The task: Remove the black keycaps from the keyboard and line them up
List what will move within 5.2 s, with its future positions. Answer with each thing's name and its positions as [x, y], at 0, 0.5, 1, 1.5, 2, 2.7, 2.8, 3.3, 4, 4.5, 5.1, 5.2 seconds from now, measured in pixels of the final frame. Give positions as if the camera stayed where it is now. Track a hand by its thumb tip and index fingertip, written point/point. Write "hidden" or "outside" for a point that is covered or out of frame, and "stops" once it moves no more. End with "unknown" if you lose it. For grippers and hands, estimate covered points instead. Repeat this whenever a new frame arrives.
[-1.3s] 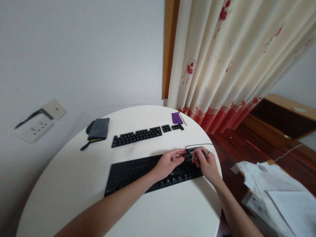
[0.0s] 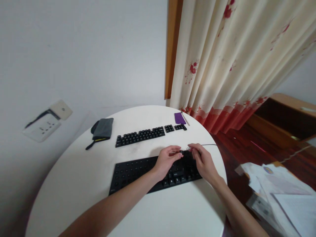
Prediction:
wire keycap puller with black handle: [194, 151] [188, 139] [183, 133] [181, 129] [181, 129] [199, 129] [205, 134] [211, 155] [212, 155] [202, 154] [197, 153] [197, 153]
black keycap: [183, 153] [182, 140] [179, 135] [178, 131] stops
left hand: [183, 155]/[181, 149] [175, 146]/[175, 145] [173, 146]/[175, 147] [173, 146]/[175, 147] [173, 146]/[175, 146] [173, 146]/[175, 147] [173, 146]/[175, 147] [174, 146]/[176, 147] [175, 147]/[176, 148] [184, 154]/[186, 149] [184, 154]/[186, 155] [185, 155]/[186, 154]
right hand: [195, 150]/[188, 149] [183, 142]/[183, 142] [180, 137]/[182, 137] [180, 133]/[181, 133] [180, 133]/[181, 131] [200, 122]/[193, 128] [206, 128]/[199, 134] [208, 151]/[210, 159] [207, 150]/[207, 159] [199, 148]/[196, 158] [190, 149]/[190, 158] [191, 148]/[190, 158]

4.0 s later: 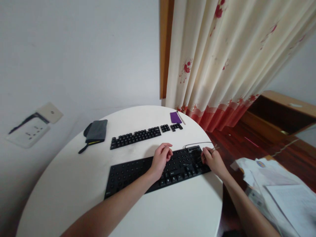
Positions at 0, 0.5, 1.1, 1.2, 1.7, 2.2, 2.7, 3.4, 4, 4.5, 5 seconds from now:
wire keycap puller with black handle: [207, 153] [197, 153] [192, 152] [192, 152] [185, 153] [184, 132] [182, 129] [181, 127] [207, 142] [210, 154] [209, 154]
black keycap: hidden [186, 157] [181, 156] [181, 155] [177, 152] [180, 134] [178, 131] stops
left hand: [171, 147]/[172, 147] [180, 153]/[182, 149] [180, 154]/[182, 154] [180, 154]/[182, 153] [178, 152]/[175, 148] [169, 144]/[171, 147] [169, 144]/[172, 149] stops
right hand: [202, 148]/[202, 157] [194, 146]/[192, 156] [186, 148]/[186, 157] [186, 148]/[186, 157] [178, 155]/[174, 153] [180, 135]/[179, 134] [180, 133]/[180, 131] [179, 131]/[180, 130] [208, 135]/[202, 143] [206, 146]/[206, 156] [204, 147]/[205, 157]

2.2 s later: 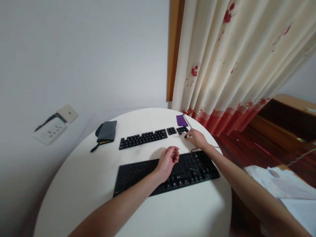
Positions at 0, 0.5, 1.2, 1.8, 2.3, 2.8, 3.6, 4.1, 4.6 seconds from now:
wire keycap puller with black handle: [190, 135] [188, 132] [188, 130] [215, 146] [217, 159] [217, 159] [204, 156] [198, 155] [196, 154]
left hand: [176, 147]/[178, 150] [175, 147]/[178, 152] [175, 146]/[179, 153] [175, 146]/[179, 153] [176, 146]/[179, 153] [175, 146]/[179, 153] [189, 159]/[191, 155] [187, 158]/[188, 157] [184, 155]/[186, 154]
right hand: [187, 138]/[185, 137] [186, 136]/[186, 133] [185, 133]/[186, 133] [216, 139]/[210, 147] [214, 151]/[213, 161] [212, 152]/[212, 162] [199, 147]/[196, 158] [195, 147]/[193, 158] [195, 144]/[191, 154]

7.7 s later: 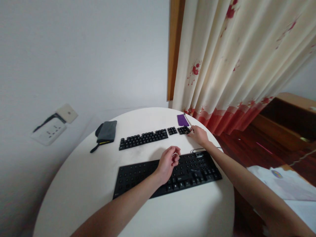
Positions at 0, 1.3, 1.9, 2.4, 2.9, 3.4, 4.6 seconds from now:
right hand: [189, 134]/[191, 132] [191, 130]/[190, 131] [190, 127]/[185, 125] [191, 127]/[187, 127] [191, 129]/[190, 130] [191, 129]/[190, 131] [188, 136]/[190, 134]

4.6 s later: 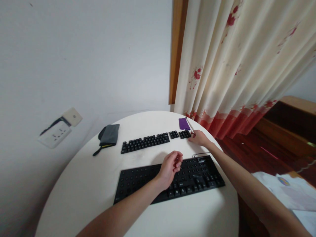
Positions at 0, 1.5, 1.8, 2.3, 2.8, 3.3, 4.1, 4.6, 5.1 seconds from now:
wire keycap puller with black handle: [194, 133] [194, 131] [210, 136] [219, 170] [213, 172] [216, 172] [213, 172] [212, 177] [220, 173]
left hand: [178, 152]/[181, 156] [179, 152]/[182, 157] [179, 152]/[182, 157] [179, 152]/[182, 156] [179, 152]/[182, 156] [180, 153]/[183, 157] [138, 149]/[140, 151] [129, 164]/[131, 165] [131, 169]/[132, 170]
right hand: [189, 139]/[192, 138] [190, 136]/[189, 129] [212, 128]/[204, 132] [218, 163]/[216, 170] [207, 169]/[208, 175] [211, 167]/[211, 175] [205, 169]/[204, 173] [205, 177]/[203, 179] [212, 168]/[211, 172]

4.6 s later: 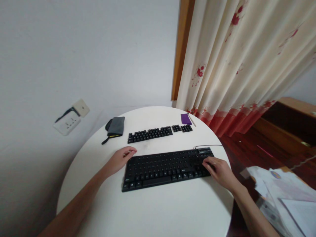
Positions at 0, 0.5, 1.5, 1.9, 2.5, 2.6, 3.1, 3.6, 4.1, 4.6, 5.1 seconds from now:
wire keycap puller with black handle: [211, 165] [218, 162] [219, 159] [193, 154] [178, 158] [178, 158] [176, 161] [174, 162] [187, 141] [190, 133] [189, 132]
black keycap: hidden hidden [210, 164] [179, 158] [165, 164] [163, 165] [164, 168] [164, 161] [180, 141] [186, 136] [186, 134]
left hand: [136, 152]/[137, 153] [138, 156]/[138, 158] [138, 156]/[138, 158] [160, 161]/[164, 153] [166, 166]/[167, 164] [163, 165]/[165, 163] [163, 170]/[165, 167] [162, 161]/[163, 158] [154, 152]/[156, 154] [151, 151]/[152, 153] [150, 149]/[151, 151]
right hand: [204, 164]/[203, 166] [211, 156]/[210, 162] [216, 152]/[215, 160] [187, 148]/[185, 156] [172, 155]/[169, 162] [173, 153]/[170, 160] [175, 153]/[173, 159] [165, 163]/[163, 158] [180, 143]/[180, 142] [188, 138]/[189, 136] [187, 136]/[189, 136]

